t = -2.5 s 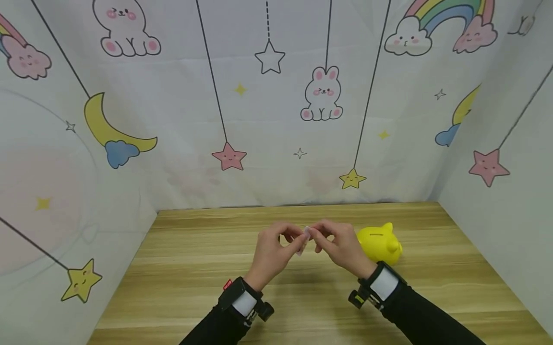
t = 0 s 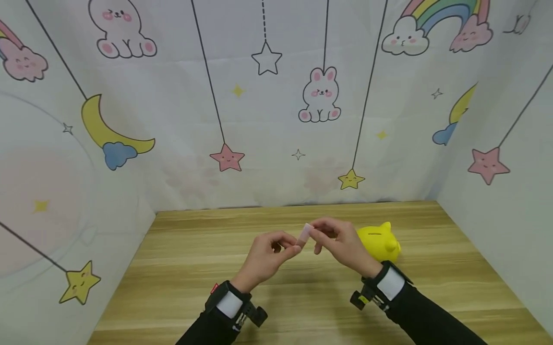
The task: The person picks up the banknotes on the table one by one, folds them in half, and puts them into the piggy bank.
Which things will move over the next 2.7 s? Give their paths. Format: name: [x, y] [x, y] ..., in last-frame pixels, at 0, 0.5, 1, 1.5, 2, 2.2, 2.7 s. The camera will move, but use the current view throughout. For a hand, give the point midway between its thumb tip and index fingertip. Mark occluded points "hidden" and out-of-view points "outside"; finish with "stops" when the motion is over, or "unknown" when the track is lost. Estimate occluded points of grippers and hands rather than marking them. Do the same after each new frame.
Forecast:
folded pink banknote: [305, 234] [316, 232] [369, 222] [375, 230] stops
left hand: [295, 245] [306, 243] [345, 239] [362, 241] stops
right hand: [304, 230] [314, 230] [364, 219] [369, 225] stops

